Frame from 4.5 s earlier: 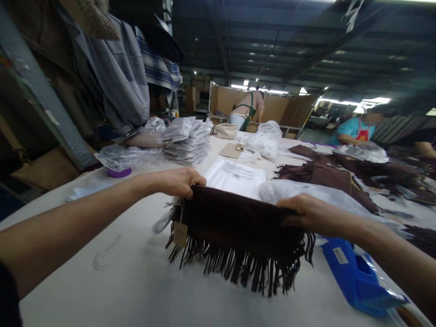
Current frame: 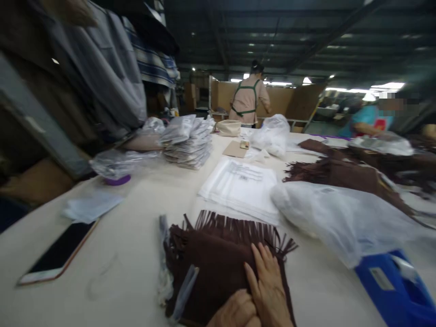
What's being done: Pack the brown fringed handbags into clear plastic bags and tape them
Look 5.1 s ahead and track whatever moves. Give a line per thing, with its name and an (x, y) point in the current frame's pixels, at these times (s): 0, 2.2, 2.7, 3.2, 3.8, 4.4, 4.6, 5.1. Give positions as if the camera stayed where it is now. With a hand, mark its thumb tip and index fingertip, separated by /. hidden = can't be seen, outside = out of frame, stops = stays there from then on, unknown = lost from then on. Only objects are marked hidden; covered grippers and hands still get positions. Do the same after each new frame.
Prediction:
brown fringed handbag: (221, 268) (213, 270) (209, 262) (231, 259) (233, 278) (233, 281) (230, 261) (231, 236)
left hand: (245, 319)/(251, 315) (168, 291)/(165, 314) (156, 248)/(186, 235) (223, 287)/(211, 242) (237, 301)/(231, 259) (184, 229)/(181, 238) (198, 221)/(200, 233) (212, 219)/(221, 227)

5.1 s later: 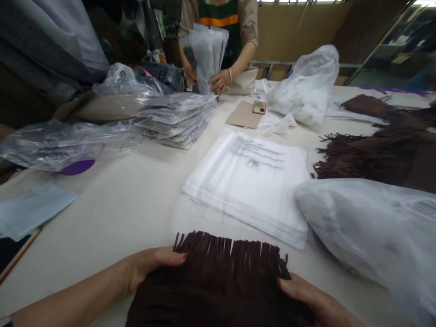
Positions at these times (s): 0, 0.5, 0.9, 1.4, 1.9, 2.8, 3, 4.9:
brown fringed handbag: (221, 291) (212, 303) outside outside outside outside outside outside
left hand: (187, 263)/(205, 270) (194, 316)/(222, 300) outside outside outside outside outside outside
right hand: (282, 289)/(255, 281) outside/(227, 313) outside outside (302, 283)/(297, 286) (302, 296)/(312, 312) outside unknown

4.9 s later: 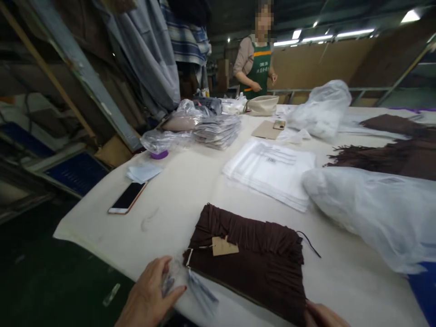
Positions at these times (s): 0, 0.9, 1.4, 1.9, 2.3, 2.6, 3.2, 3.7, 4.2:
brown fringed handbag: (249, 259) (248, 257) (243, 255) (250, 219) hidden hidden hidden hidden (238, 212)
clear plastic bag with barcode: (270, 170) (270, 170) (270, 170) (267, 166) (268, 164) (268, 166) (268, 167) (266, 161) (263, 165)
left hand: (177, 278)/(172, 262) (190, 271)/(200, 265) (200, 277)/(210, 267) (213, 191)/(211, 183) (247, 165)/(249, 165) (254, 176)/(258, 168) (257, 169)/(252, 170) (258, 165)/(252, 169) (255, 173)/(249, 176)

